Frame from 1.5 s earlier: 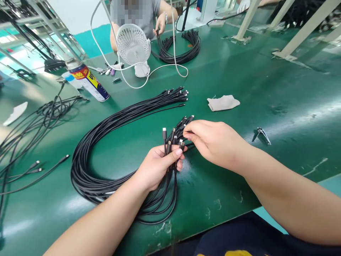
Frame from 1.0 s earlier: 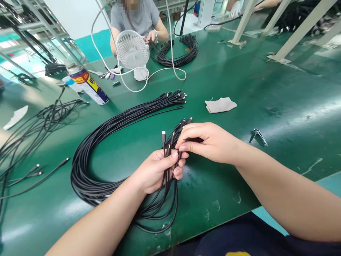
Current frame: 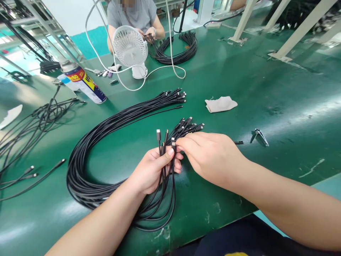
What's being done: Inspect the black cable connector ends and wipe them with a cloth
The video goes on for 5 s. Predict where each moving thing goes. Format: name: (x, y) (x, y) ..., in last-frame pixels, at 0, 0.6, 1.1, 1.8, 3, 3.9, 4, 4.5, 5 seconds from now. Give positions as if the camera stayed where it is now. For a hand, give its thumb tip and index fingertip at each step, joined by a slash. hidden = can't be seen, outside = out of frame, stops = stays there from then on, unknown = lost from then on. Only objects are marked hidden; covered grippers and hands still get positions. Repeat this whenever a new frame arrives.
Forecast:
thin black hand tool: (238, 143) (239, 143) (244, 143) (243, 141) (186, 144) (189, 139) (189, 139) (192, 135) (194, 131)
left hand: (179, 151)/(181, 156) (180, 150)/(178, 156) (181, 150)/(178, 156) (178, 149)/(176, 156) (177, 149)/(179, 154) (180, 151)/(183, 153) (181, 151)/(183, 153) (174, 147)/(179, 146) (179, 152)/(185, 153)
right hand: (186, 147)/(179, 148) (185, 147)/(179, 144) (187, 146)/(180, 145) (187, 148)/(176, 144) (179, 146)/(174, 146) (178, 140)/(175, 147) (177, 139)/(176, 149) (179, 136)/(183, 145) (182, 134)/(182, 138)

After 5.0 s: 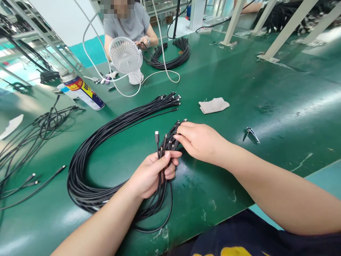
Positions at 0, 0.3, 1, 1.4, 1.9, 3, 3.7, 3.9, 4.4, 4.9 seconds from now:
thin black hand tool: (188, 133) (188, 131) (184, 139) (188, 138) (189, 143) (228, 138) (230, 137) (231, 137) (233, 135) (188, 143)
left hand: (173, 154)/(180, 154) (178, 155)/(184, 157) (173, 151)/(184, 155) (179, 152)/(186, 158) (174, 151)/(180, 159) (176, 153)/(180, 160) (178, 153)/(179, 161) (178, 154)/(179, 163) (177, 153)/(178, 162) (176, 153)/(180, 160)
right hand: (177, 136)/(178, 141) (175, 131)/(177, 137) (171, 146)/(174, 151) (172, 150)/(182, 151) (174, 152)/(176, 153) (182, 149)/(176, 149) (184, 148)/(176, 150) (184, 148)/(174, 146) (183, 148)/(172, 144) (181, 144)/(173, 146)

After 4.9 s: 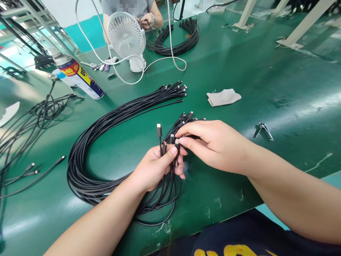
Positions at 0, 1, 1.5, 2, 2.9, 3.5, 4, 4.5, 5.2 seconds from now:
thin black hand tool: (194, 137) (245, 137) (238, 138) (240, 137) (242, 137) (240, 138) (246, 136) (242, 136) (196, 145)
left hand: (181, 147)/(185, 155) (185, 150)/(172, 155) stops
right hand: (186, 137)/(178, 140) (190, 144)/(182, 145) (184, 146)/(178, 144) (186, 146)/(179, 144) (187, 145)/(179, 144) (185, 146)/(179, 145) (188, 145)/(178, 140) (185, 145)/(177, 141) (183, 142)/(177, 141)

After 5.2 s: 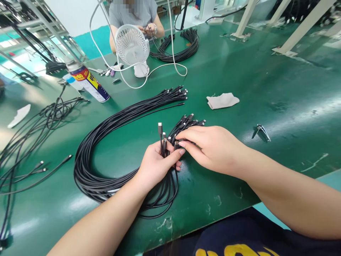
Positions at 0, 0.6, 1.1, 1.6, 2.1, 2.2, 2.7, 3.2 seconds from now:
thin black hand tool: (196, 145) (191, 141) (191, 136) stops
right hand: (184, 142)/(178, 142) (183, 142)/(179, 145) (182, 137)/(184, 143) (180, 142)/(183, 147) stops

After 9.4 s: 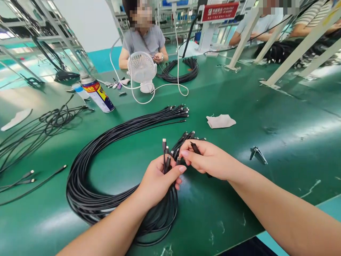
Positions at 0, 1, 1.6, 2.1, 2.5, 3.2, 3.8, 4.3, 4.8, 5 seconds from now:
bundle of black cables: (169, 165) (171, 166) (175, 163) (178, 164) (176, 163) (173, 161) (173, 161) stops
thin black hand tool: (198, 153) (196, 154) (194, 153) (198, 151) (194, 154) hidden hidden hidden (237, 170) (239, 171)
left hand: (188, 166)/(175, 169) (193, 170)/(176, 170) (186, 158)/(184, 161) (189, 168)/(190, 164) (190, 171)/(185, 179) (180, 161)/(184, 165) (181, 162)/(184, 166) (184, 163)/(186, 168) (189, 165)/(186, 169) (188, 165)/(186, 168)
right hand: (179, 153)/(186, 160) (181, 159)/(185, 164) (180, 149)/(187, 160) (182, 150)/(191, 160) (179, 164)/(184, 167) (187, 149)/(185, 150) (190, 163)/(183, 164) (188, 162)/(180, 162) (188, 166)/(183, 163) (188, 166)/(183, 163)

